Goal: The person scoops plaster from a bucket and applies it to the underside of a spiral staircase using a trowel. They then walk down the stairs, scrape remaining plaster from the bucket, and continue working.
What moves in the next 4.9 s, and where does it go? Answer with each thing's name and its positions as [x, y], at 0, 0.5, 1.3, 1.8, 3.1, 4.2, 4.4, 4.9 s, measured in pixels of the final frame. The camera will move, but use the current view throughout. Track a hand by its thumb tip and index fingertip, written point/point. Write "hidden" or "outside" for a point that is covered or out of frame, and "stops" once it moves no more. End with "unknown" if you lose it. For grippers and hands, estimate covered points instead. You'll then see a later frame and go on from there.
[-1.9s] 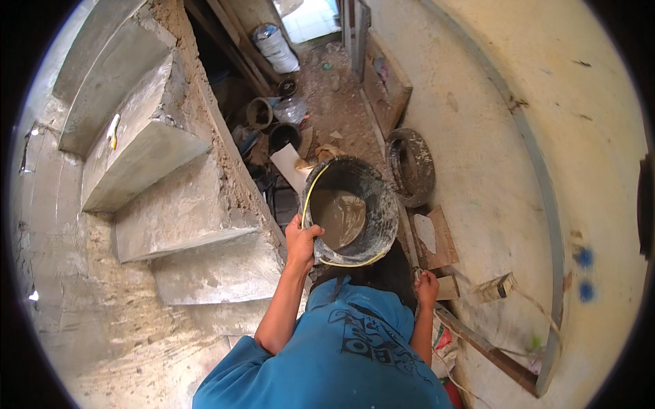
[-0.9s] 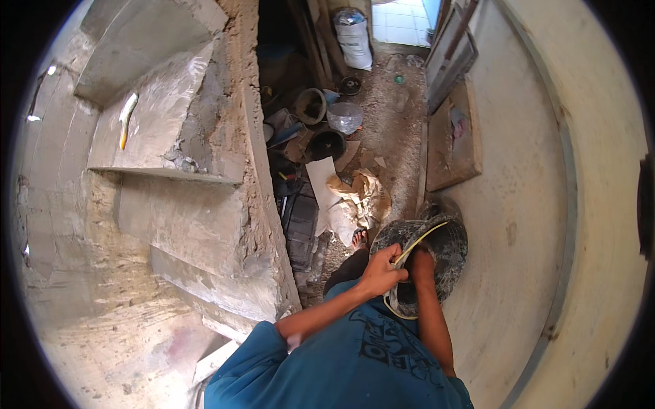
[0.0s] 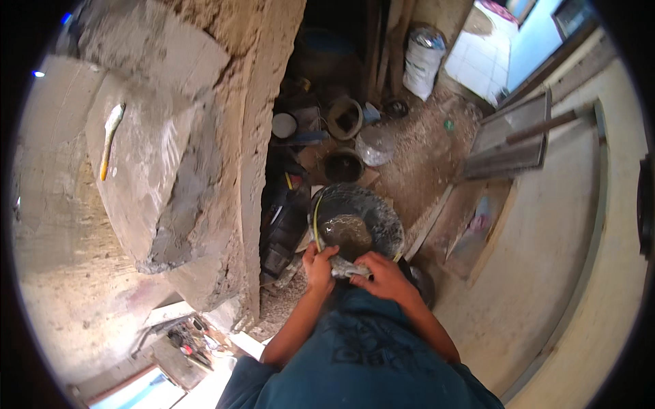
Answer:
black plaster-stained bucket with yellow handle: [354, 227] [368, 210] [440, 197] [404, 210] [332, 283] [318, 340] [304, 360] [212, 370]
left hand: [336, 249]/[330, 241] [352, 239]/[345, 234] [293, 274]/[267, 271] [391, 335]/[394, 335] [379, 344]/[380, 340] [358, 343]/[358, 339] [376, 341]/[378, 338] [398, 343]/[400, 340]
right hand: [358, 278]/[359, 267] [391, 244]/[385, 235] [451, 221]/[447, 216] [426, 218]/[421, 220] [344, 288]/[339, 286] [319, 326]/[324, 315] [297, 343]/[309, 336] [218, 342]/[219, 346]

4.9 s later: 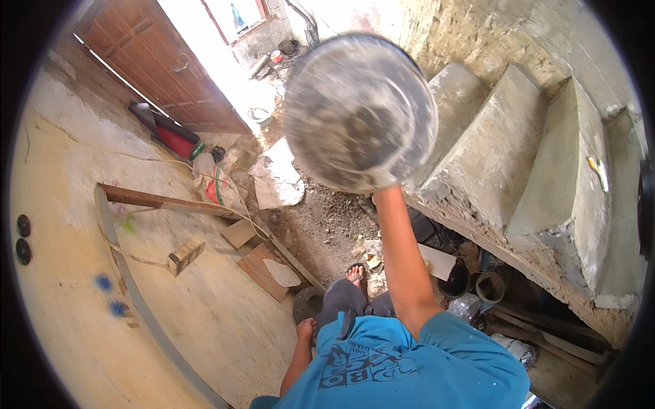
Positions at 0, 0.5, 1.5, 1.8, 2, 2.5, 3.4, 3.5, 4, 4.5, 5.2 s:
black plaster-stained bucket with yellow handle: [360, 112] [358, 107] [371, 167] [355, 190] [391, 216] [391, 245] [294, 242] [288, 242] [274, 234] [251, 186] [220, 151]
left hand: [311, 317]/[313, 319] [308, 322]/[310, 322] [312, 320]/[314, 321] [309, 279]/[304, 272] [374, 280]/[361, 269] [401, 308]/[406, 301] [297, 262]/[290, 268] [289, 262]/[283, 268] [262, 249]/[262, 258] [231, 192]/[234, 202] [207, 155]/[207, 162]
right hand: [414, 148]/[393, 139] [407, 134]/[391, 132] [412, 189]/[397, 196] [372, 205]/[355, 205] [356, 240]/[340, 242] [371, 297]/[367, 292] [489, 209]/[502, 201] [464, 227]/[472, 219] [407, 272]/[407, 285] [373, 205]/[373, 225] [298, 137]/[306, 138]

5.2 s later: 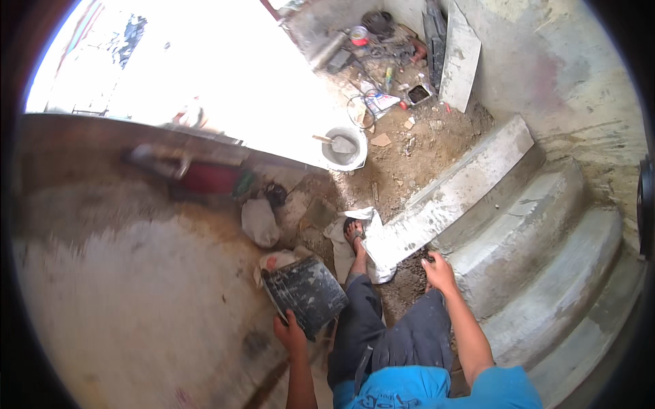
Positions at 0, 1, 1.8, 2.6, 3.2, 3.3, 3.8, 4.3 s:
black plaster-stained bucket with yellow handle: [305, 293] hidden [312, 247] [302, 228] [289, 237] [293, 241] [303, 237] [307, 229]
metal trowel with wooden handle: [339, 144] [342, 146] [457, 204] [363, 243] [343, 228] [392, 196] [408, 205] [390, 248]
left hand: [287, 312]/[286, 312] [268, 273]/[261, 277] [264, 284]/[269, 276] [252, 259]/[269, 247] [245, 265]/[258, 248] [247, 265]/[259, 249] [248, 258]/[266, 243] [253, 247]/[272, 234]
right hand: [423, 262]/[430, 256] [336, 160]/[337, 153] [443, 276]/[424, 286] [365, 309]/[370, 312] [354, 292]/[371, 305] [367, 291]/[376, 301] [377, 301]/[388, 306] [369, 341]/[366, 342]

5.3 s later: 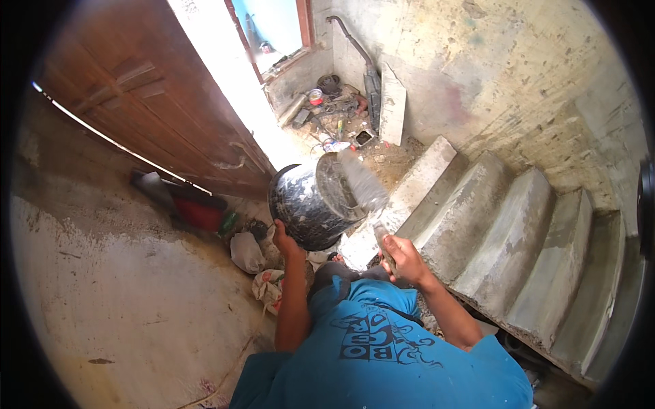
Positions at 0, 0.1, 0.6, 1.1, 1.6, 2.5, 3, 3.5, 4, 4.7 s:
black plaster-stained bucket with yellow handle: [316, 201] [320, 201] [319, 198] [319, 197] [333, 192] [373, 200] [357, 201] [354, 199] [350, 197] [382, 202]
metal trowel with wooden handle: [369, 196] [358, 205] [369, 199] [379, 198] [427, 195] [469, 221] [419, 218] [416, 215] [410, 214] [468, 211]
left hand: [275, 218]/[287, 214] [275, 218]/[285, 212] [274, 215]/[284, 210] [275, 213]/[286, 207] [317, 220]/[310, 222] [353, 236]/[346, 237] [317, 213]/[320, 220] [310, 210]/[315, 216] [306, 206]/[310, 213] [368, 268]/[363, 273]
right hand: [384, 235]/[378, 254] [382, 239]/[377, 257] [388, 242]/[378, 259] [389, 244]/[378, 259] [426, 230]/[410, 250] [439, 256]/[440, 257] [414, 260]/[419, 263] [414, 260]/[418, 260] [415, 259]/[418, 257] [435, 253]/[439, 254]

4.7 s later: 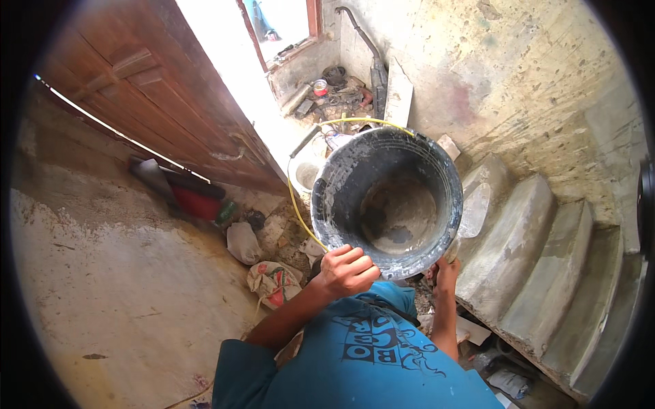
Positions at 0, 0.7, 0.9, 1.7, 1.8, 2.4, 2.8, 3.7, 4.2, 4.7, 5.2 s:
black plaster-stained bucket with yellow handle: [387, 202] [382, 201] [376, 202] [377, 198] [374, 198] [372, 198] [366, 189] [424, 208] [400, 195] [398, 200] [394, 194]
metal trowel with wooden handle: [472, 215] [496, 239] [512, 242] [455, 204] [488, 210] [435, 194] [452, 200] [485, 221] [461, 220] [456, 215] [447, 226]
left hand: [368, 270]/[363, 275] [324, 203]/[333, 211] [316, 201]/[333, 196] [323, 205]/[340, 201] [323, 206]/[340, 201] [321, 207]/[339, 201] [334, 199]/[344, 197] [408, 275]/[409, 270] [357, 195]/[367, 192] [350, 200]/[364, 196] [361, 196]/[367, 195]
right hand: [435, 255]/[439, 257] [459, 257]/[461, 260] [468, 252]/[470, 255] [432, 242]/[443, 236] [435, 243]/[447, 236] [435, 238]/[445, 233] [433, 244]/[443, 240] [450, 249]/[446, 242] [435, 259]/[450, 252] [446, 251]/[457, 245] [434, 249]/[450, 244]

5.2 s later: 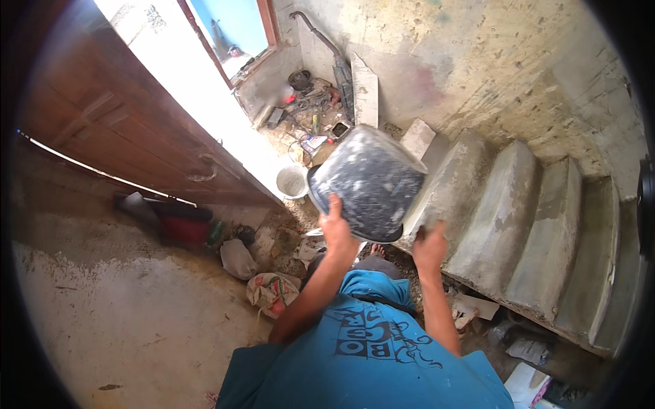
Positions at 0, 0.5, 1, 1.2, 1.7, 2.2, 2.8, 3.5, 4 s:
black plaster-stained bucket with yellow handle: [366, 185] [405, 189] [385, 193] [387, 186] [407, 176] [412, 174] [419, 180] [404, 175] [378, 175]
metal trowel with wooden handle: [428, 208] [454, 204] [479, 201] [479, 234] hidden hidden hidden [460, 207] [506, 196]
left hand: [334, 193]/[341, 191] [410, 262]/[410, 259] [415, 239]/[411, 222] [418, 231]/[413, 220] [444, 236]/[436, 205] [453, 239]/[452, 202] [458, 236]/[457, 201] [405, 190]/[391, 178] [355, 179]/[351, 171]
right hand: [419, 233]/[434, 225] [443, 225]/[437, 216] [439, 224]/[443, 220] [444, 234]/[442, 238] [448, 239]/[447, 241] [444, 244]/[445, 244] [450, 243]/[452, 241] [441, 243]/[448, 235] [467, 222]/[469, 225]

